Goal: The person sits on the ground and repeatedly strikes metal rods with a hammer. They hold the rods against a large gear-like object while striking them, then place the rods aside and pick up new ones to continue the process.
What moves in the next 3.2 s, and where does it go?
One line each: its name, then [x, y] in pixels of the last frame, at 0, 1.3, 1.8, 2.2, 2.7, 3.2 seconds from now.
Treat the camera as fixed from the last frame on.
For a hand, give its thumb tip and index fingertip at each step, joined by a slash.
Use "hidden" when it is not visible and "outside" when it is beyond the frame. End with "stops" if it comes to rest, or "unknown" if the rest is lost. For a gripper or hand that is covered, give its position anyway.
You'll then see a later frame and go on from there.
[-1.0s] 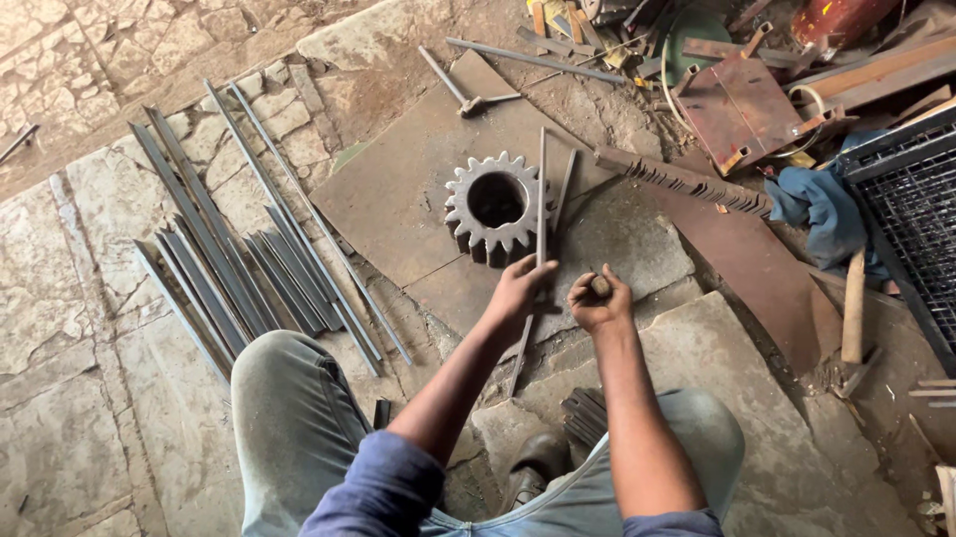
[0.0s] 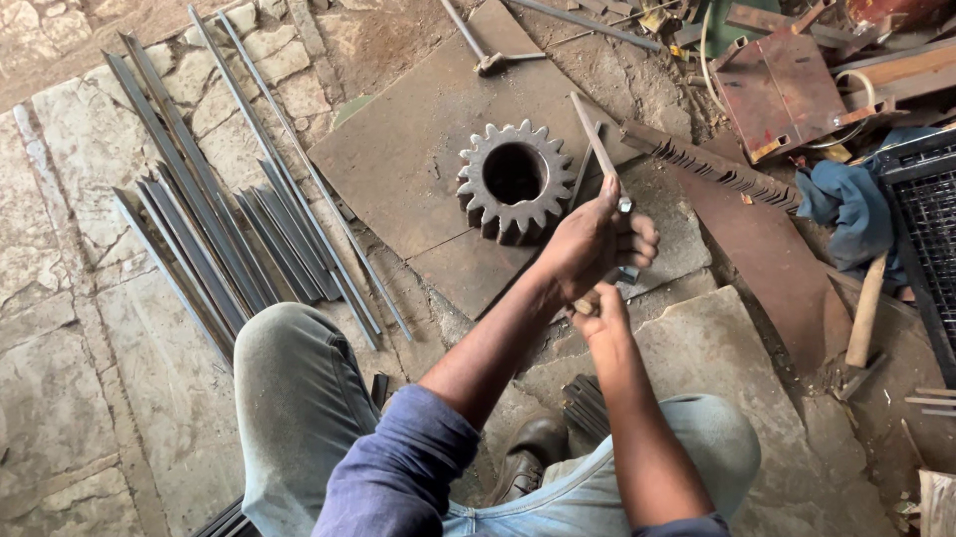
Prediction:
thin metal rod: [603, 167] [541, 200] [509, 200] [541, 170] [569, 151] [586, 146]
hammer with wooden handle: [605, 288] [620, 151] [580, 220] [585, 226] [589, 249] [593, 253]
left hand: [603, 178]/[630, 210] [486, 298]/[481, 302] [483, 309]/[480, 313] [541, 206]/[563, 215] [564, 168]/[591, 182] [588, 152]/[610, 184]
right hand: [590, 272]/[584, 275] [603, 222]/[617, 199] [580, 268]/[599, 254] [583, 274]/[602, 259] [574, 275]/[594, 264] [576, 275]/[592, 259]

